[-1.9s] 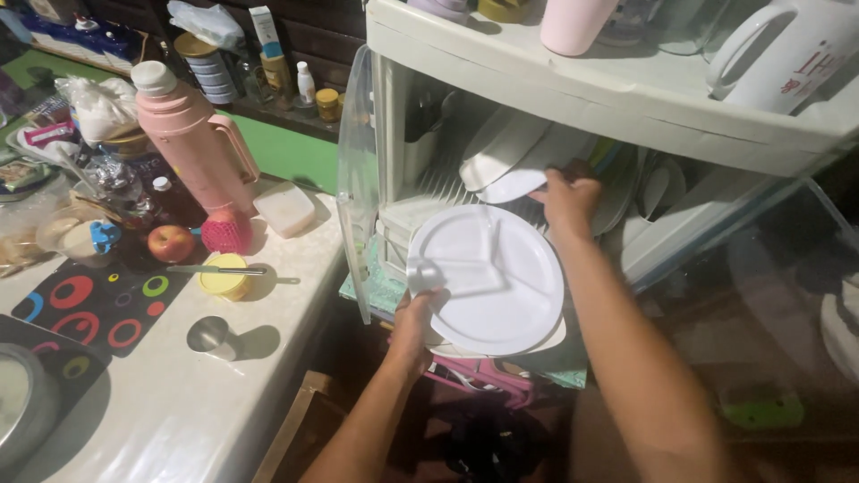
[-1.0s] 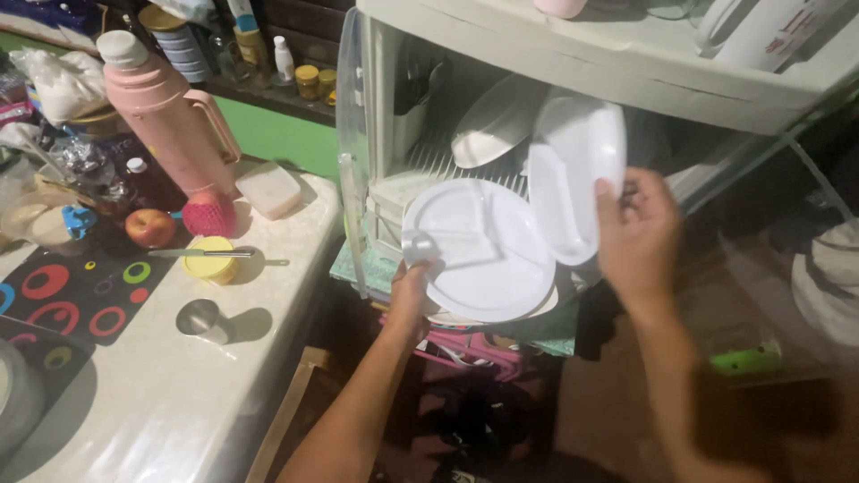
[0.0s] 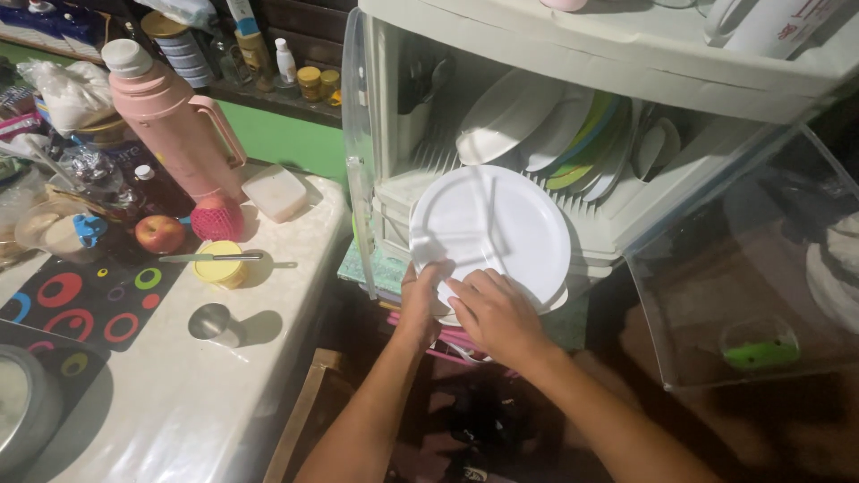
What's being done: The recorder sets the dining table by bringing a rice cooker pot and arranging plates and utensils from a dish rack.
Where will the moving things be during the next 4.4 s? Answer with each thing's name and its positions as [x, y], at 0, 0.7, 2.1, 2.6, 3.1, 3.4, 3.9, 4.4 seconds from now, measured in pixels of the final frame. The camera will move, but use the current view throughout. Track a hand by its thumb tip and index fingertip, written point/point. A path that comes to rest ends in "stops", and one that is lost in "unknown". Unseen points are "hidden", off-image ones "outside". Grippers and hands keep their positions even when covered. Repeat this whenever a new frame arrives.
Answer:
white round divided plate: [490, 239] [466, 272] [445, 332] [447, 323] [449, 314] [456, 313] [458, 331] [423, 322]
clear cabinet door with green handle: [358, 154] [358, 154] [434, 88] [459, 99] [454, 105] stops
clear cabinet door with green handle: [745, 268] [745, 268] [745, 268] [745, 268] [745, 268] [745, 268] [701, 220] [549, 131]
left hand: [441, 264]/[441, 253] [417, 301]/[418, 280] [394, 359]/[397, 330] [395, 351]/[402, 325] [400, 346]/[405, 321] [407, 342]/[412, 321] [408, 359]/[413, 331] [375, 354]/[380, 330]
right hand: [453, 304]/[449, 282] [407, 234]/[407, 220] [473, 189]/[475, 182] [494, 184]/[504, 175] [538, 271]/[540, 263] [625, 335]/[621, 325] [633, 348]/[606, 330] [516, 263]/[509, 257]

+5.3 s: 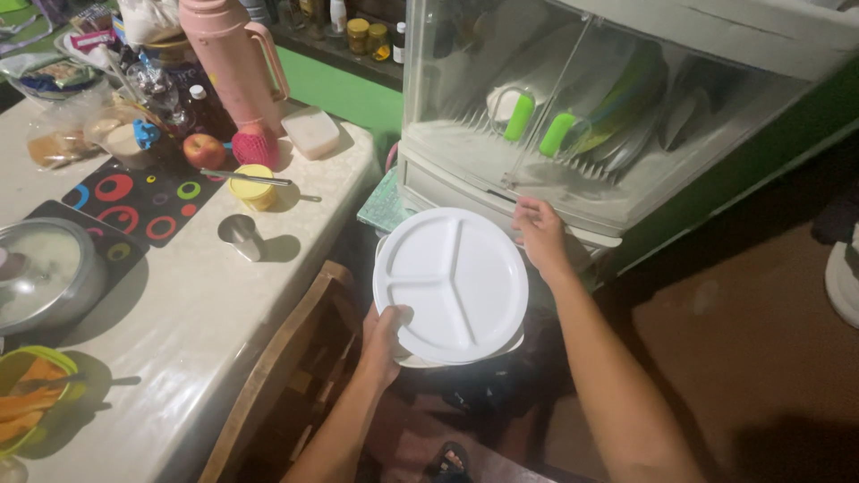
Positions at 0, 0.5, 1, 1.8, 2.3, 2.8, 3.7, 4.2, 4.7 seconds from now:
white round divided plate: [451, 284] [461, 310] [430, 394] outside outside outside outside outside outside
left hand: [402, 313]/[404, 288] [403, 342]/[408, 314] [362, 429]/[372, 393] outside outside outside outside outside outside
right hand: [518, 215]/[519, 201] [536, 285]/[525, 276] [512, 374]/[502, 355] outside/[441, 479] outside outside outside outside/[170, 482] outside/[171, 473]

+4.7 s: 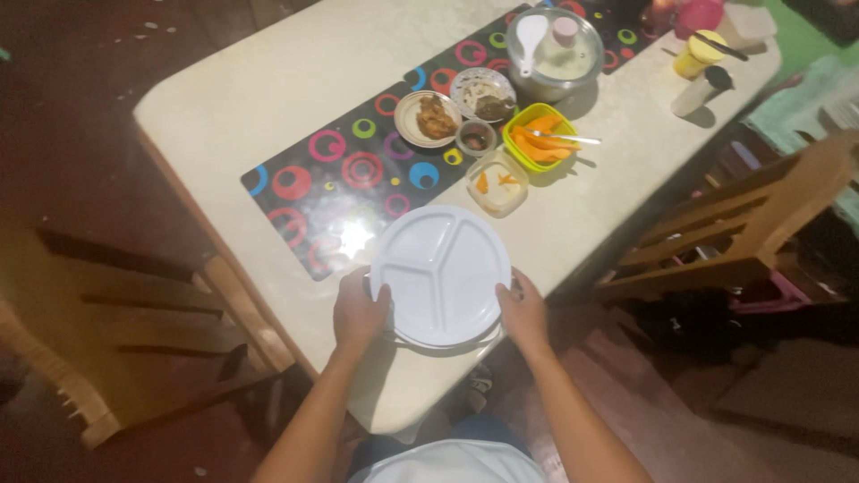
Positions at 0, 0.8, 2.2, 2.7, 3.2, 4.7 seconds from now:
white round divided plate: [440, 275] [439, 276] [313, 143] [316, 98] [308, 83] [314, 40]
white round divided plate: hidden hidden [454, 287] [454, 287] [454, 287] [450, 232]
left hand: [386, 287]/[368, 270] [386, 277]/[369, 268] [311, 203]/[318, 198] [328, 170]/[333, 171] [320, 161]/[327, 159] [395, 241]/[385, 228]
right hand: [499, 288]/[510, 270] [502, 289]/[517, 278] [422, 216]/[431, 190] [410, 177]/[423, 166] [395, 172]/[404, 164] [506, 266]/[519, 254]

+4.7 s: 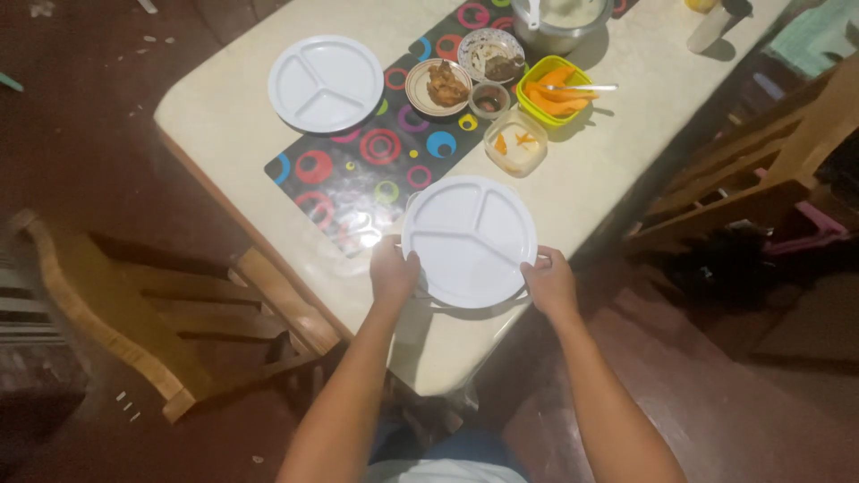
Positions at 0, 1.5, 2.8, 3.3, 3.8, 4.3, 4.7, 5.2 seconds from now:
white round divided plate: [468, 241] [346, 187] [463, 73] [494, 42] [542, 34] [561, 30] [552, 44] outside
left hand: [412, 253]/[400, 241] [316, 187]/[318, 170] [418, 126]/[428, 113] [460, 111]/[468, 93] [493, 95]/[497, 92] [503, 92]/[509, 94] [495, 106]/[497, 107] [469, 118]/[471, 116]
right hand: [524, 267]/[536, 252] [460, 236]/[463, 220] [520, 183]/[518, 174] [521, 169]/[528, 160] [548, 153]/[550, 147] [562, 147]/[570, 143] [549, 158]/[557, 151] [548, 152]/[554, 139]

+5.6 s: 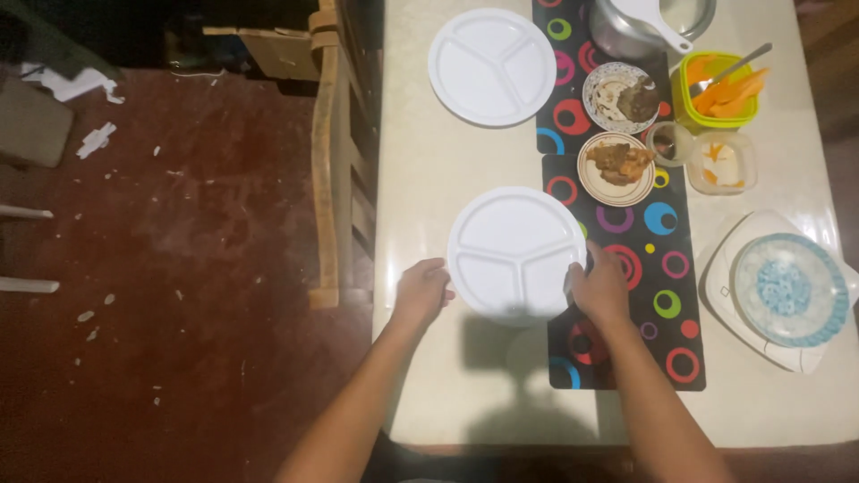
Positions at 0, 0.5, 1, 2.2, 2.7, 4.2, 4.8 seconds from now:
white round divided plate: [517, 255] [519, 278] [474, 456] stops
blue patterned plate: [788, 288] [788, 288] [788, 288] [788, 288] [788, 288] outside [565, 481]
left hand: [443, 273]/[443, 264] [448, 268]/[452, 256] [423, 294]/[422, 281] outside/[557, 459] [560, 456]/[553, 438] [502, 325]/[493, 302] [466, 346]/[462, 316]
right hand: [573, 267]/[590, 242] [572, 284]/[589, 257] [561, 282]/[575, 256] [681, 476]/[668, 454] [661, 460]/[656, 444] [608, 354]/[616, 331] [562, 358]/[567, 339]

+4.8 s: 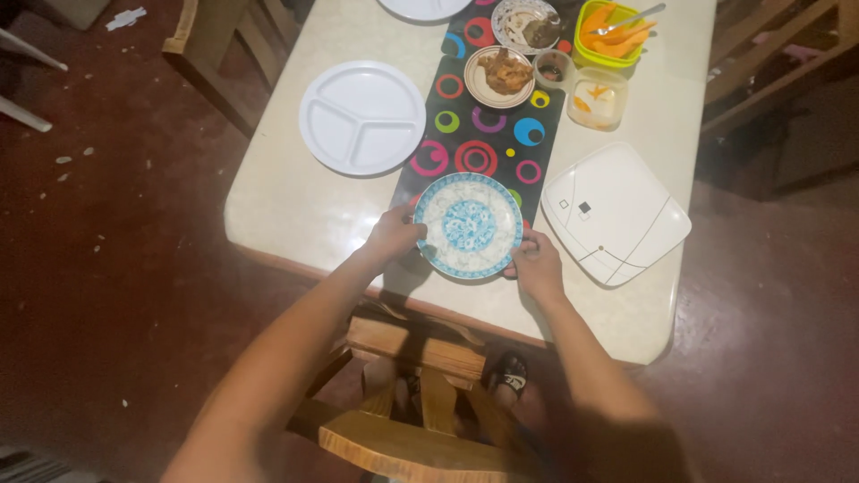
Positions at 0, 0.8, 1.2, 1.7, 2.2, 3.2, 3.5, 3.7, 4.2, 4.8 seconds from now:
blue patterned plate: [467, 225] [504, 271] [504, 271] [504, 271] [504, 271] [504, 271] [504, 271] [504, 271] [504, 271] hidden
white square plate: [615, 213] [615, 213] [615, 213] [498, 222] [503, 240] [442, 246] [443, 251] [471, 291] [471, 291] hidden
left hand: [422, 232]/[421, 211] [488, 260]/[488, 238] [535, 263]/[533, 245] [456, 268]/[452, 270] [438, 278]/[430, 283] [398, 295]/[398, 305] [402, 293]/[398, 303] [403, 298]/[396, 309] [579, 209]/[575, 206] outside
right hand: [513, 249]/[519, 234] [507, 260]/[505, 243] [545, 260]/[538, 248] [548, 252]/[543, 242] [541, 250]/[543, 237] [483, 209]/[476, 200] [483, 211]/[477, 202] [491, 209]/[488, 194] [602, 182]/[583, 170] outside/[835, 64]

